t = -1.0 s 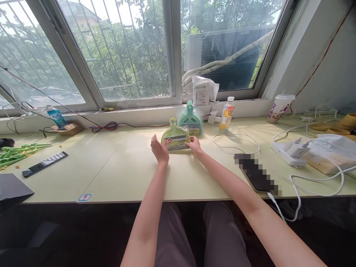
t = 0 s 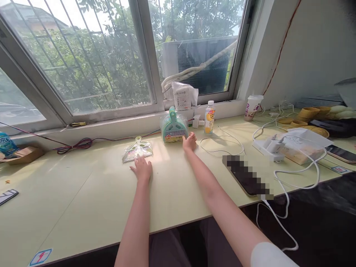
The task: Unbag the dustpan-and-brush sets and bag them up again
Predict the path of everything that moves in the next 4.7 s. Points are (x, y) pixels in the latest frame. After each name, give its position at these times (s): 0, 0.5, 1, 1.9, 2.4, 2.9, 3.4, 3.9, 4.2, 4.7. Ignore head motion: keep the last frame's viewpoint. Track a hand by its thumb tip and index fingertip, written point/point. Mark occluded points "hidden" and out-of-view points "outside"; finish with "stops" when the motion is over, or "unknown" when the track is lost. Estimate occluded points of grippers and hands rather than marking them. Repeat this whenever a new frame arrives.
teal dustpan: (174, 129) (174, 131) (166, 150) (163, 150) (172, 152) (174, 153) (175, 152) (173, 157) (173, 160) (177, 151)
small teal brush: (174, 128) (174, 130) (167, 149) (165, 150) (173, 152) (174, 153) (176, 152) (174, 158) (174, 161) (178, 151)
colorful label card: (175, 138) (174, 140) (173, 160) (174, 157) (184, 158) (186, 158) (188, 157) (187, 162) (186, 163) (188, 157)
clear plastic bag: (174, 129) (174, 131) (167, 152) (166, 152) (173, 154) (174, 154) (171, 153) (162, 157) (151, 159) (127, 158)
left hand: (149, 161)/(145, 155) (146, 158)/(141, 151) (157, 151)/(154, 147) (156, 153)/(157, 152) (165, 157)/(167, 156) (165, 159)/(164, 158) (155, 151)/(153, 150) (157, 152)/(155, 150) (153, 154)/(152, 155) (127, 163)/(110, 163)
right hand: (184, 138)/(189, 134) (182, 140)/(184, 137) (181, 151)/(180, 149) (177, 151)/(178, 156) (181, 149)/(184, 147) (183, 150)/(185, 147) (184, 149)/(185, 145) (181, 154)/(181, 148) (181, 155)/(181, 149) (187, 149)/(189, 146)

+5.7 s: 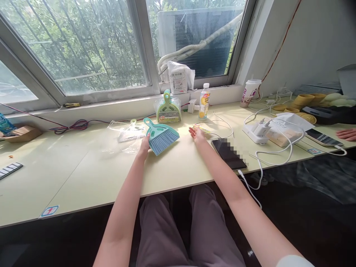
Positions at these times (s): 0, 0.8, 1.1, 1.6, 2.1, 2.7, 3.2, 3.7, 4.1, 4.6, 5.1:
teal dustpan: (162, 137) (170, 145) (169, 145) (160, 144) (158, 145) (158, 146) (173, 147) (179, 148) (180, 147) (174, 140) (165, 137)
small teal brush: (162, 137) (170, 144) (170, 143) (185, 142) (184, 142) (186, 146) (180, 147) (181, 150) (182, 149) (173, 143) (165, 138)
left hand: (150, 132)/(154, 136) (162, 133)/(166, 140) (162, 134)/(165, 138) (149, 141)/(151, 142) (144, 141)/(145, 140) (145, 142)/(145, 144) (164, 144)/(162, 149) (162, 146)/(167, 140) (161, 146)/(168, 144) (163, 133)/(160, 126) (160, 136)/(158, 134)
right hand: (198, 126)/(193, 126) (175, 129)/(175, 136) (175, 128)/(176, 136) (189, 128)/(189, 133) (187, 134)/(188, 135) (181, 140)/(185, 138) (175, 138)/(177, 137) (170, 145)/(172, 144) (171, 145)/(173, 144) (169, 132)/(172, 132) (191, 129)/(196, 122)

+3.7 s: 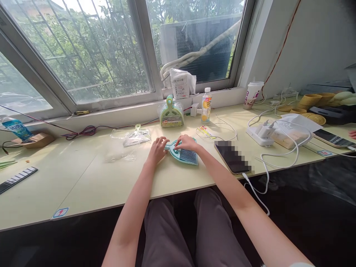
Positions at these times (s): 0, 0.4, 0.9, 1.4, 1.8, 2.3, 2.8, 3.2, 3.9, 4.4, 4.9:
teal dustpan: (182, 151) (183, 150) (178, 144) (168, 140) (166, 141) (166, 141) (163, 140) (161, 139) (167, 136) (170, 137) (173, 136)
small teal brush: (184, 153) (185, 153) (176, 146) (169, 141) (167, 141) (166, 141) (162, 139) (159, 138) (166, 135) (169, 136) (172, 135)
colorful label card: (205, 132) (205, 132) (205, 132) (205, 132) (200, 131) (195, 135) (167, 139) (165, 141) (172, 139) (175, 138) (178, 138)
clear plastic bag: (122, 145) (122, 145) (122, 145) (122, 145) (122, 145) (122, 145) (122, 145) (122, 145) (122, 145) (128, 144) (136, 139)
left hand: (166, 150)/(170, 143) (165, 150)/(172, 148) (166, 136)/(164, 130) (164, 139)/(161, 138) (160, 140)/(159, 138) (159, 141)/(158, 138) (158, 137)/(159, 136) (160, 140)/(157, 135) (157, 137)/(160, 137) (139, 146)/(144, 144) (144, 146)/(148, 143)
right hand: (174, 149)/(176, 147) (175, 148)/(176, 147) (172, 136)/(175, 136) (194, 133)/(199, 126) (199, 134)/(196, 132) (196, 133)/(192, 132) (170, 141)/(167, 142) (171, 142)/(166, 142) (175, 137)/(177, 134) (177, 137)/(179, 134) (179, 136)/(182, 134)

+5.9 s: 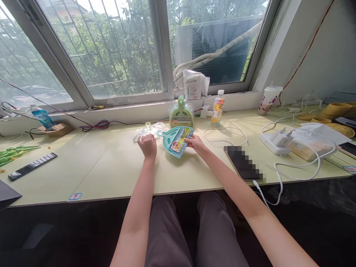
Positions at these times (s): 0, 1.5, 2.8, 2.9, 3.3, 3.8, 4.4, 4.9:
teal dustpan: (176, 140) (177, 134) (179, 130) (179, 130) (179, 129) (180, 129) (183, 129) (176, 133)
small teal brush: (175, 139) (177, 134) (179, 130) (179, 130) (179, 129) (180, 129) (183, 128) (176, 132)
colorful label card: (181, 142) (182, 137) (183, 138) (183, 138) (182, 137) (184, 135) (185, 135) (177, 139)
clear plastic bag: (151, 133) (173, 128) (179, 128) (180, 128) (179, 128) (180, 129) (183, 130) (176, 136)
left hand: (153, 137)/(155, 137) (167, 133)/(170, 130) (177, 140)/(174, 133) (178, 140)/(173, 132) (176, 138)/(172, 132) (180, 140)/(178, 134) (180, 138)/(181, 134) (171, 140)/(172, 136)
right hand: (183, 139)/(184, 137) (183, 135)/(185, 134) (185, 136)/(187, 133) (187, 133)/(187, 132) (188, 131)/(188, 131) (185, 135)/(188, 132) (187, 133)/(190, 131) (184, 134)/(185, 137)

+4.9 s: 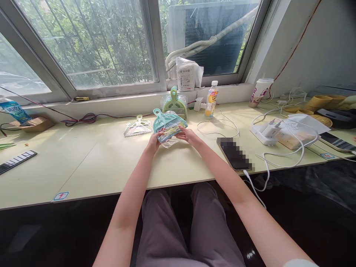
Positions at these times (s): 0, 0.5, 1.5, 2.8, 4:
teal dustpan: (169, 126) (165, 130) (176, 121) (136, 127) (138, 126)
small teal brush: (169, 125) (165, 130) (176, 121) (136, 126) (138, 124)
colorful label card: (170, 133) (166, 134) (177, 130) (135, 131) (138, 129)
clear plastic bag: (169, 129) (165, 131) (176, 121) (136, 127) (138, 126)
right hand: (177, 127)/(178, 130) (179, 130)/(178, 130) (186, 130)/(189, 126) (148, 128)/(150, 124) (183, 118)/(186, 116)

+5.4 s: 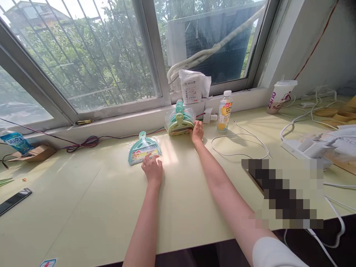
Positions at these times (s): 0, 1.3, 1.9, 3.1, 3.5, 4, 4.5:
bagged lime-green dustpan-and-brush set: (180, 125) (178, 134) (179, 165) (174, 163) (184, 164) (180, 166) (181, 179)
left hand: (158, 160)/(159, 157) (154, 152)/(153, 147) (162, 155)/(162, 152) (155, 155)/(156, 151) (160, 154)/(164, 155) (150, 152)/(154, 153) (160, 154)/(156, 154)
right hand: (192, 128)/(195, 123) (189, 131)/(196, 135) (182, 154)/(184, 149) (181, 155)/(182, 155) (186, 151)/(191, 147) (185, 153)/(188, 148) (184, 161)/(183, 152)

